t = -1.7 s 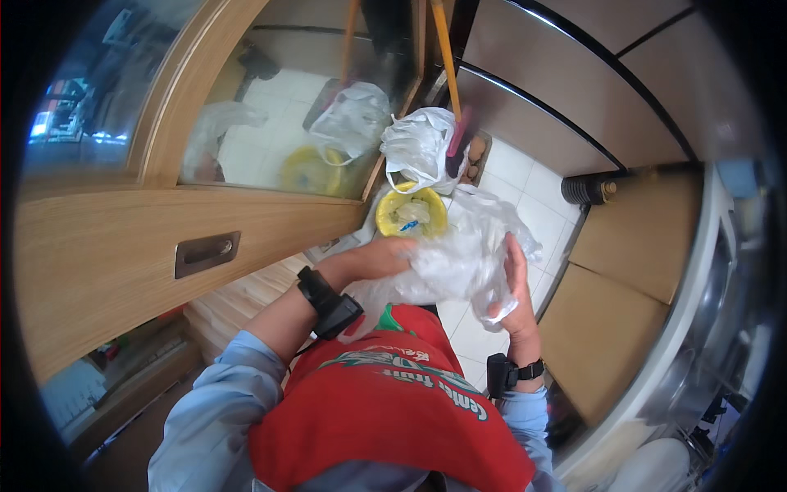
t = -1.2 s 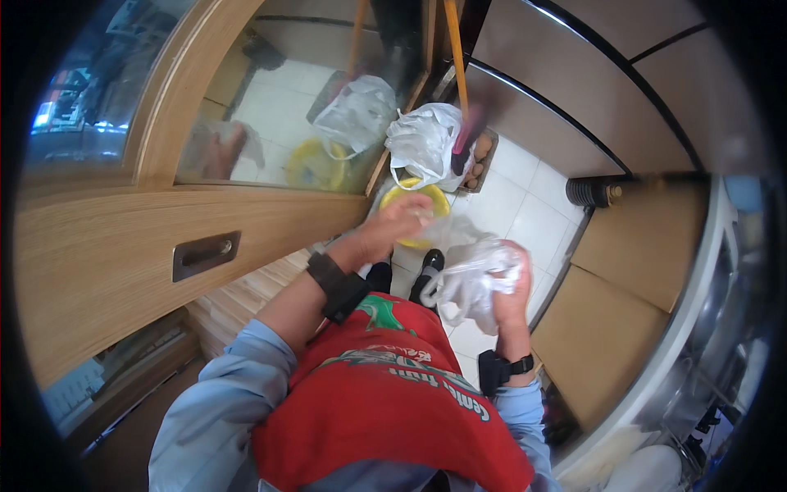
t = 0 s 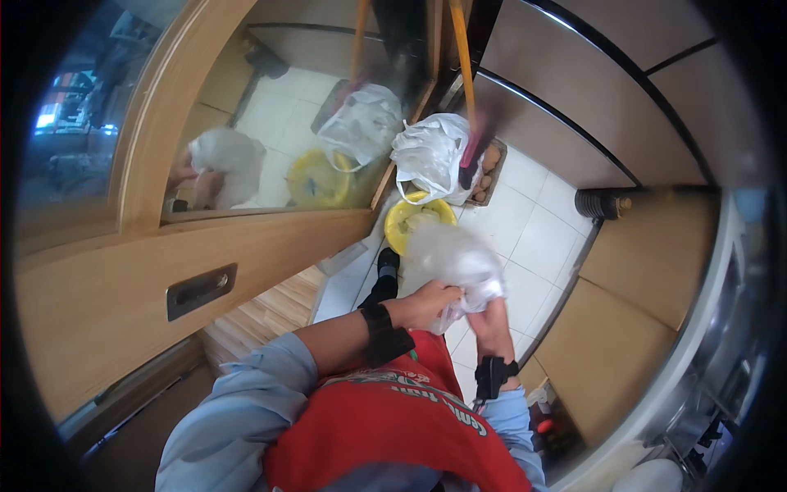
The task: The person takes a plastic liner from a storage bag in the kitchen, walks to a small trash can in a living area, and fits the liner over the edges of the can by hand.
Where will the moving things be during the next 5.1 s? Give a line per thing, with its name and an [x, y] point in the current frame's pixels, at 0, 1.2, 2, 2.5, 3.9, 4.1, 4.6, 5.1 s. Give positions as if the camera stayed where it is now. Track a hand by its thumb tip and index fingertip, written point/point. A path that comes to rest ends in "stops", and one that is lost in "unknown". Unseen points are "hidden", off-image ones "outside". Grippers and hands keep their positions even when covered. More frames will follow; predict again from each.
crumpled translucent plastic bag bundle: [455, 264] [475, 333] [448, 306] [501, 290] [480, 323] [465, 329] [436, 305] [486, 299]
thin whitish plastic bag: hidden [403, 142] [436, 218] [474, 228] [412, 128] [418, 181] [466, 259] [413, 200]
left hand: [462, 295]/[465, 301] [396, 151]/[397, 146] [431, 210]/[438, 201] [447, 225]/[450, 206] [398, 130]/[403, 130] [401, 150]/[410, 153] [435, 270]/[430, 274] [397, 211]/[408, 204]
right hand: [487, 272]/[474, 260] [487, 337]/[499, 327] [465, 288]/[472, 270] [512, 287]/[504, 278] [493, 336]/[496, 328] [492, 330]/[494, 318] [453, 293]/[451, 270] [496, 288]/[508, 267]

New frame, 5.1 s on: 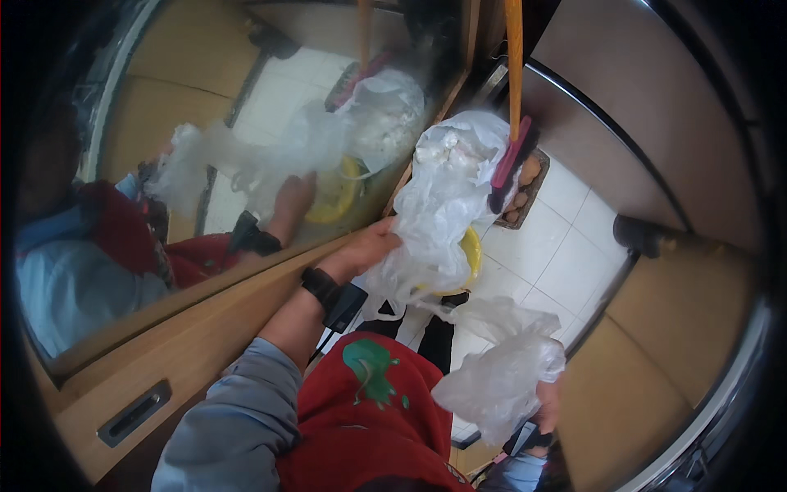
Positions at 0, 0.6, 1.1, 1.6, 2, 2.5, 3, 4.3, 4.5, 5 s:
crumpled translucent plastic bag bundle: [502, 369] [451, 396] [459, 406] [449, 413] [446, 405] [451, 412] [453, 415] [470, 338] [446, 257] [483, 426]
thin whitish plastic bag: [428, 234] [449, 299] [466, 319] [460, 316] [456, 305] [458, 312] [463, 318] [507, 199] [456, 146] [451, 166]
clear plastic bag with handles: hidden hidden hidden [455, 153] [456, 157] [419, 153] [428, 163] [381, 257] [362, 291] [397, 306]
left hand: [404, 248]/[420, 237] [438, 268]/[447, 266] [470, 152]/[470, 134] [452, 124]/[452, 123] [433, 167]/[423, 143] [422, 196]/[431, 189] [418, 191]/[428, 188] [351, 292]/[359, 284] [337, 320]/[343, 312] [367, 356]/[366, 355]
right hand: [516, 359]/[535, 331] [467, 380]/[472, 359] [464, 411]/[471, 387] [462, 411]/[471, 387] [454, 401]/[461, 381] [462, 404]/[467, 383] [464, 406]/[469, 383] [495, 315]/[504, 285] [481, 236]/[490, 208] [501, 403]/[534, 319]

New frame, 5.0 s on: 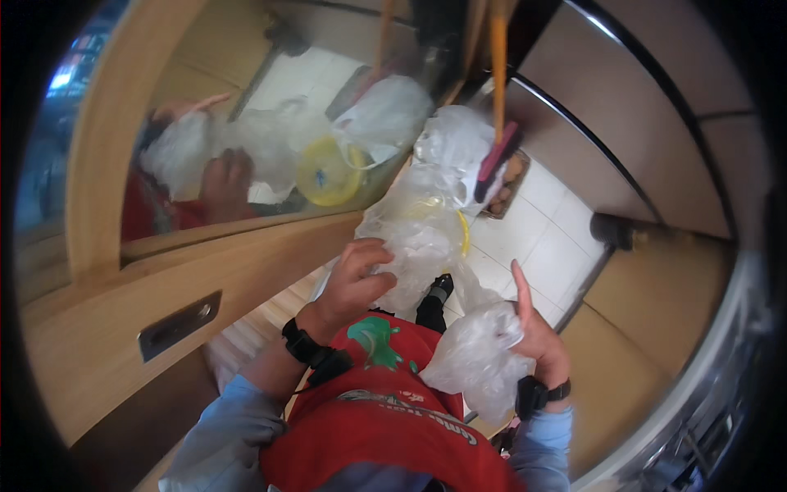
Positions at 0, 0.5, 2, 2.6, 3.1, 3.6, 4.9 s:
crumpled translucent plastic bag bundle: [480, 354] [537, 419] [497, 431] [570, 474] [579, 445] [556, 407] [610, 337]
clear plastic bag with handles: [412, 240] [535, 337] [579, 406] [614, 400] [615, 395] [578, 357] hidden
left hand: [386, 284]/[388, 278] [426, 327]/[452, 337] [527, 447]/[657, 483] [541, 349]/[571, 225] [535, 453]/[580, 390] [551, 391]/[566, 347] [507, 439]/[568, 398]
right hand: [493, 332]/[514, 261] [560, 392]/[588, 378] [521, 426]/[592, 395] [574, 477]/[605, 444] [580, 447]/[618, 420] [577, 452]/[597, 372] [586, 334]/[598, 313]

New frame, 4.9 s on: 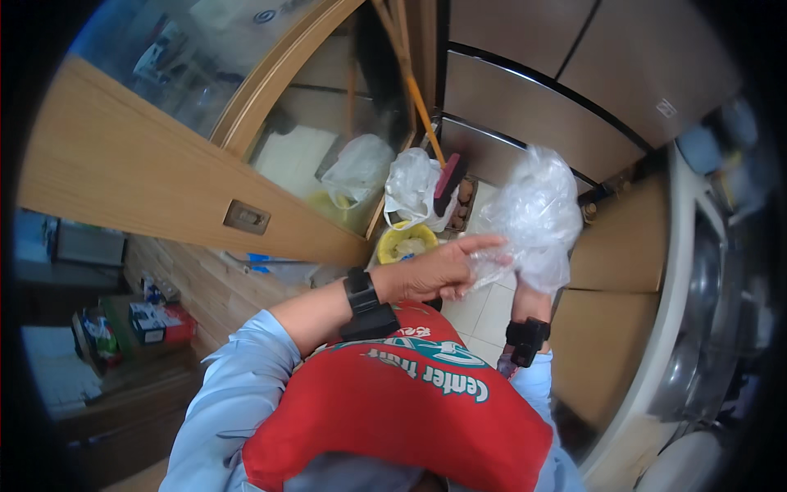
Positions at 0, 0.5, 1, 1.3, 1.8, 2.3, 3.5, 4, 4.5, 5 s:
crumpled translucent plastic bag bundle: [535, 228] [455, 258] [446, 258] [438, 241] [456, 270] [437, 301] [422, 297] [317, 320] [291, 314] [304, 304]
left hand: [466, 284]/[500, 246] [400, 244]/[406, 226] [383, 225]/[390, 206] [376, 210]/[384, 189] [440, 287]/[453, 254] [450, 292]/[464, 284] [421, 311]/[414, 253] [323, 313]/[319, 310] [263, 300]/[265, 299] [265, 272]/[269, 269]
right hand: [534, 255]/[543, 245] [460, 289]/[474, 264] [464, 297]/[465, 276] [464, 305]/[463, 274] [464, 274]/[471, 242] [449, 308]/[446, 246] [435, 259]/[414, 263] [313, 318]/[303, 286] [296, 308]/[299, 305] [307, 302]/[312, 297]

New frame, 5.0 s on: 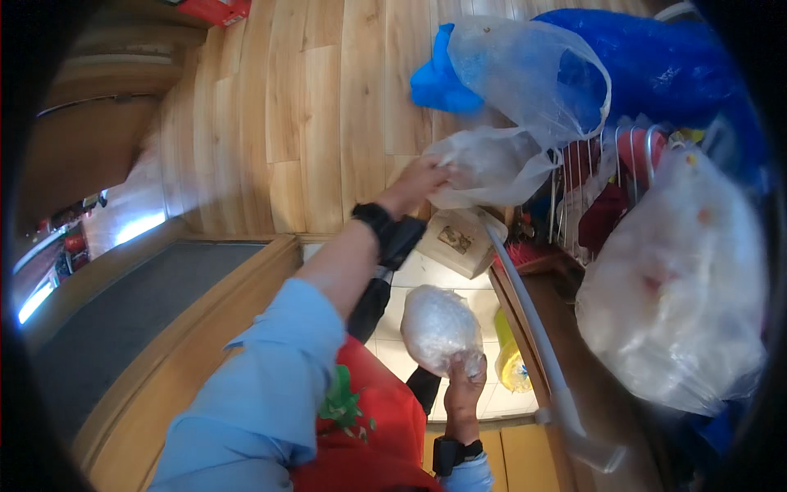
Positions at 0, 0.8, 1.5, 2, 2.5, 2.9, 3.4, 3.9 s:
crumpled translucent plastic bag bundle: [440, 330] [314, 266] hidden hidden hidden hidden hidden hidden
frosted plastic carrier bag: [489, 167] [273, 253] [375, 268] [354, 144] [525, 180] [594, 222] stops
left hand: [451, 175]/[455, 173] [362, 338]/[369, 312] [289, 298]/[301, 273] [387, 166]/[394, 153] [489, 164]/[481, 140] [567, 163]/[563, 148] [729, 356]/[733, 344] [704, 348]/[729, 332]
right hand: [455, 356]/[463, 349] [342, 325]/[366, 291] [363, 311]/[367, 269] [422, 394]/[428, 378] [428, 402]/[434, 388] [442, 419]/[451, 405] [461, 441]/[470, 426] [442, 464]/[452, 450]

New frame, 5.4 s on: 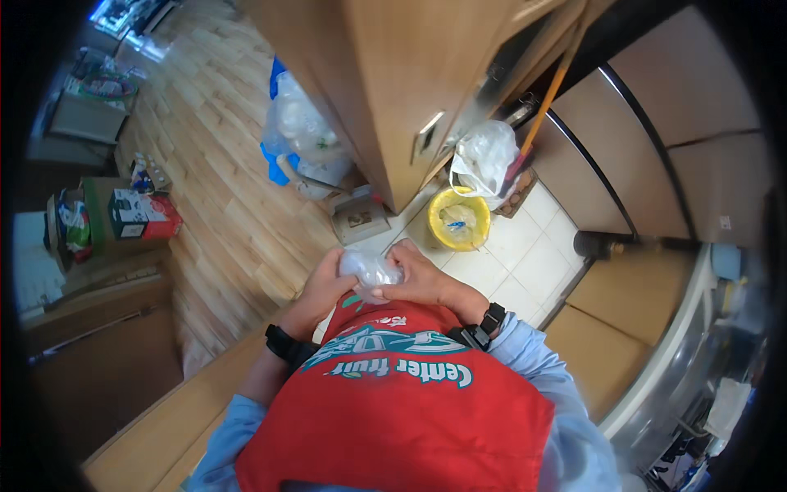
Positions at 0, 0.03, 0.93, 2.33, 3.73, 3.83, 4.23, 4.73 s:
clear plastic liner: [369, 271] [373, 270] [402, 294] [374, 243] [213, 196] [198, 195] [195, 212] [214, 249]
left hand: [358, 279]/[356, 256] [359, 275]/[356, 252] [351, 297]/[356, 293] [303, 238]/[309, 227] [189, 230]/[186, 213] [168, 236]/[164, 224] [191, 266]/[194, 252] [199, 251]/[214, 245]
right hand: [381, 294]/[391, 267] [384, 292]/[393, 267] [467, 266]/[447, 262] [463, 234]/[455, 237] [236, 177]/[231, 170] [246, 152]/[241, 142] [236, 187]/[228, 176] [231, 261]/[223, 267]

